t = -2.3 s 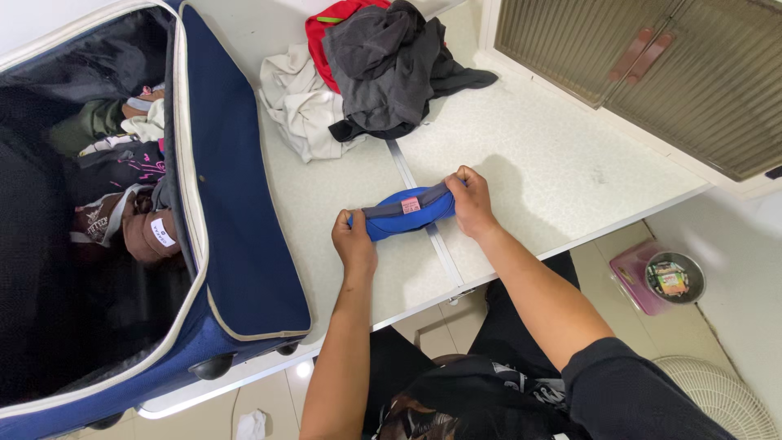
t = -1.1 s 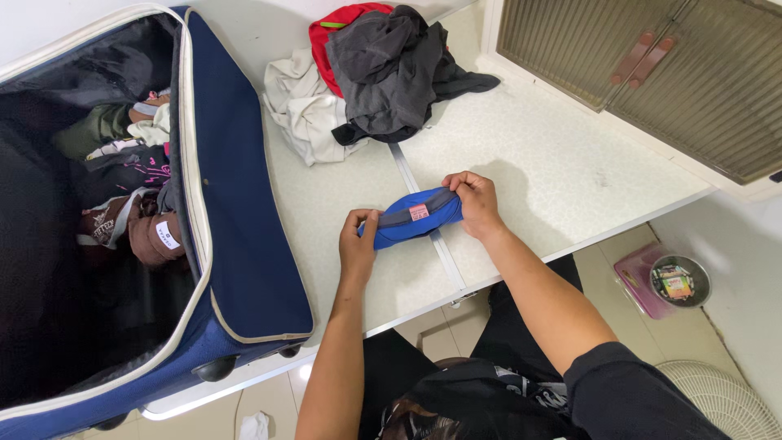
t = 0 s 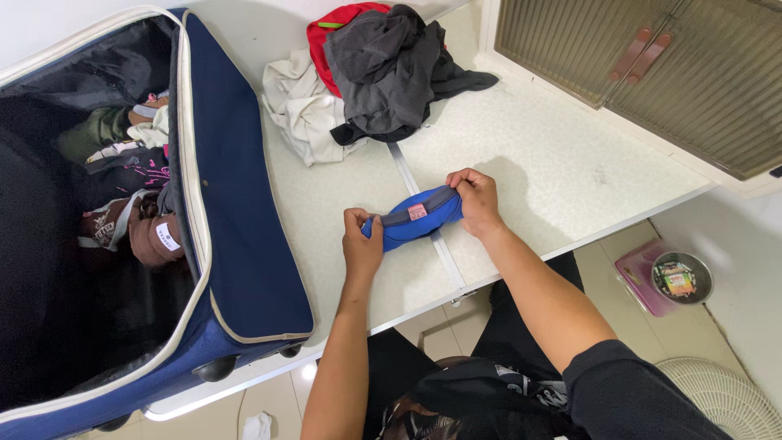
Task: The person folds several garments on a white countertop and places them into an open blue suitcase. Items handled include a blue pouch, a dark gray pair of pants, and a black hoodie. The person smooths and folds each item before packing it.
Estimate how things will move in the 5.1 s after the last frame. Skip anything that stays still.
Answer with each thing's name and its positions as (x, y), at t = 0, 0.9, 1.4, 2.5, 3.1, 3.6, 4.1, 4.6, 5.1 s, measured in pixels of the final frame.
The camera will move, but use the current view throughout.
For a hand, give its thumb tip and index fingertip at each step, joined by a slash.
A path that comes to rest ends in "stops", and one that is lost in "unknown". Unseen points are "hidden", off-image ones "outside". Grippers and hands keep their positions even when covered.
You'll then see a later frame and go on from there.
blue rolled garment with gray waistband: (414, 218) (393, 221) (279, 230) outside (61, 296) (59, 276) (94, 283) (128, 283) (130, 277)
left hand: (376, 217)/(368, 217) (360, 227)/(363, 225) (230, 222)/(253, 215) outside (44, 280)/outside (126, 283)/(83, 260) (170, 298)/(153, 278) (168, 326)/(154, 296) (139, 304)/(122, 275)
right hand: (453, 182)/(452, 186) (443, 182)/(433, 189) (373, 147)/(370, 155) (12, 250)/(21, 231) (131, 296)/(92, 262) (151, 283)/(119, 256) (163, 270)/(121, 262) (159, 275)/(129, 262) (156, 273)/(162, 254)

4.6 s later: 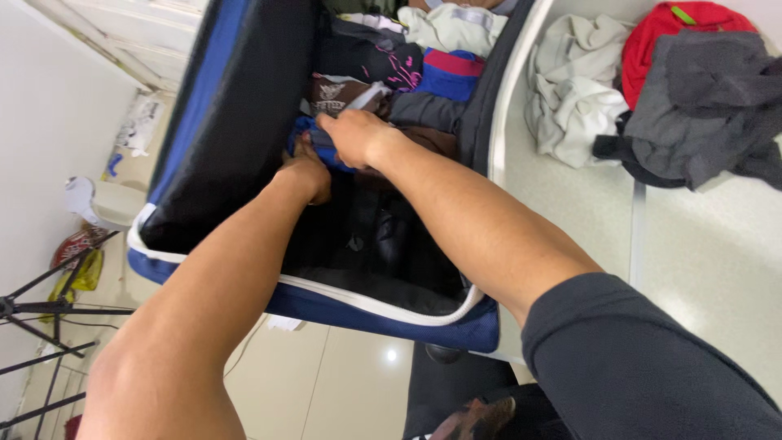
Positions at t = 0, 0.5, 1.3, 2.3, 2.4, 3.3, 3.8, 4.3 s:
blue rolled garment with gray waistband: (320, 143) (333, 143) (341, 139) (338, 144) (337, 142) (343, 135) (303, 124) (303, 124)
left hand: (310, 196)/(309, 157) (310, 164)/(303, 122) (308, 166)/(318, 115) (320, 137)/(317, 114) (319, 139)/(317, 119) (333, 161)/(329, 126) (357, 193)/(352, 128) (352, 174)/(358, 132)
right hand: (344, 152)/(326, 120) (348, 152)/(358, 134) (348, 118)/(369, 109) (346, 150)/(358, 143) (342, 149)/(359, 141) (367, 158)/(371, 129) (365, 165)/(363, 138) (362, 156)/(374, 128)

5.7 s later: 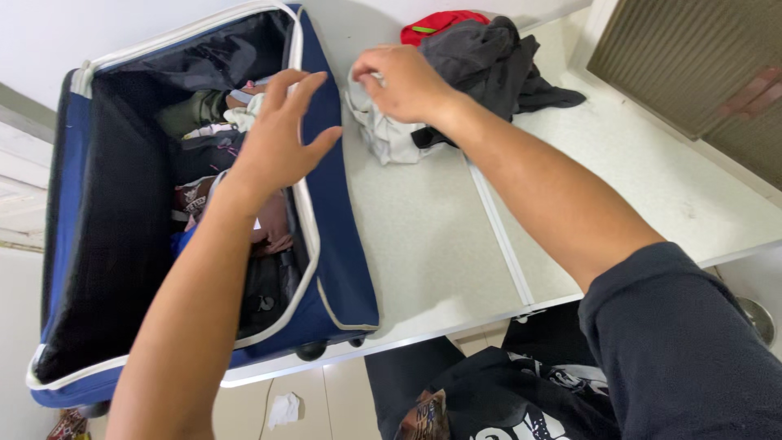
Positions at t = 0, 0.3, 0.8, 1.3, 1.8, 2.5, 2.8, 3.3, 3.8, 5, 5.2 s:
dark gray T-shirt: (474, 64) (474, 64) (484, 82) (487, 97) (493, 132) (474, 229) (466, 240) (504, 217) (501, 197) (507, 237) (506, 242)
left hand: (336, 134)/(323, 74) (404, 154)/(403, 111) (460, 154)/(443, 103) (473, 173)/(442, 125) (470, 158)/(451, 129) (438, 213)/(448, 201) (433, 208)/(451, 197) (426, 208)/(452, 196) (427, 205)/(445, 181) (471, 206)/(498, 196) (451, 211)/(488, 198)
right hand: (363, 79)/(359, 76) (444, 100)/(447, 68) (470, 153)/(477, 127) (471, 158)/(481, 149) (484, 215)/(482, 201) (522, 217)/(521, 209) (499, 232)/(510, 196) (601, 162)/(613, 148) (505, 228)/(511, 200) (515, 261)/(512, 227) (527, 243)/(523, 225)

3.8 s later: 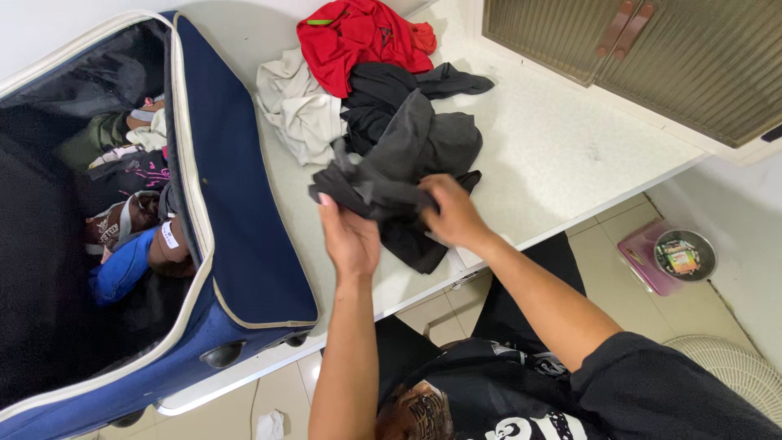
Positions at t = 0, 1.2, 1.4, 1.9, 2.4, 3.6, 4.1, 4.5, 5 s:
dark gray T-shirt: (403, 177) (414, 215) (413, 219) (403, 212) (414, 198) (435, 203) (445, 218) (433, 226) (427, 218)
left hand: (322, 197)/(340, 171) (357, 190)/(387, 175) (337, 198)/(376, 179) (313, 212)/(321, 211) (379, 237)/(346, 206) (386, 233)/(363, 211) (371, 254)/(378, 222) (368, 229)/(378, 217) (330, 217)/(305, 191)
right hand: (418, 207)/(420, 178) (432, 237)/(426, 204) (439, 216)/(436, 201) (500, 95)/(507, 89) (445, 194)/(447, 166) (471, 201)/(481, 170) (478, 216)/(489, 188) (453, 209)/(457, 185) (453, 207)/(458, 184)

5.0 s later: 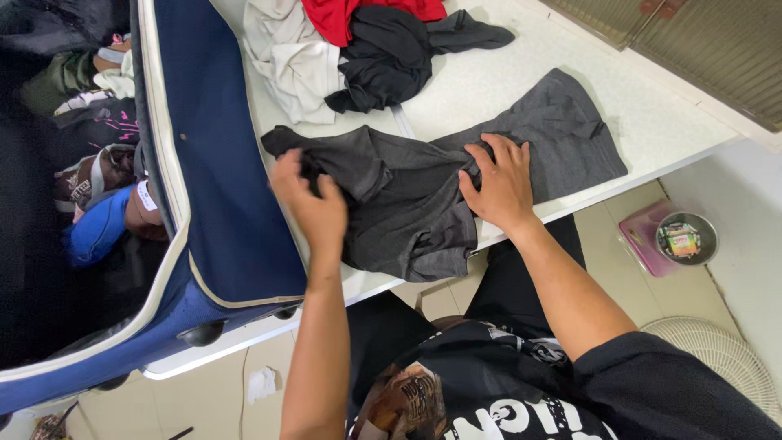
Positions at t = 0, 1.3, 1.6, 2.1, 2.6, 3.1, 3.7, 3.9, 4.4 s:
dark gray T-shirt: (434, 186) (424, 198) (427, 200) (420, 204) (423, 197) (427, 209) (433, 205) (450, 191) (463, 191)
left hand: (327, 179)/(300, 148) (283, 136)/(236, 112) (365, 178)/(342, 146) (370, 214)/(359, 179) (464, 176)/(454, 156) (485, 289)/(480, 215) (467, 231)/(453, 192) (410, 185)/(389, 157) (357, 168)/(333, 148)
right hand: (462, 176)/(469, 150) (510, 128)/(518, 125) (488, 147)/(502, 126) (507, 145)/(507, 127) (515, 189)/(527, 194) (544, 132)/(544, 124) (490, 140)/(499, 105) (515, 139)/(525, 106) (595, 154)/(627, 129)

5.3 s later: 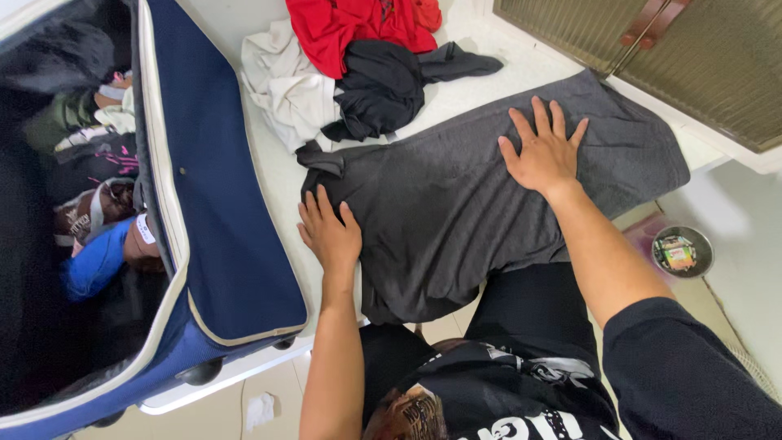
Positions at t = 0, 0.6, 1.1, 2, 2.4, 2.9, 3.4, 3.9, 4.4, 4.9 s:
dark gray T-shirt: (464, 202) (466, 199) (467, 191) (463, 200) (463, 198) (464, 199) (464, 199) (468, 200) (447, 201) (423, 204)
left hand: (345, 202)/(318, 182) (289, 190)/(263, 181) (305, 132)/(295, 135) (332, 222)/(289, 212) (314, 209)/(314, 211) (356, 218)/(339, 200) (350, 205)/(327, 193) (319, 162)/(289, 152) (250, 113)/(238, 111) (229, 112)/(214, 108)
right hand: (503, 142)/(515, 113) (502, 142)/(514, 112) (504, 146)/(517, 116) (501, 143)/(515, 113) (504, 143)/(516, 114) (496, 145)/(505, 114) (404, 184)/(406, 155) (402, 181)/(405, 147) (418, 153)/(417, 124) (521, 112)/(514, 101)

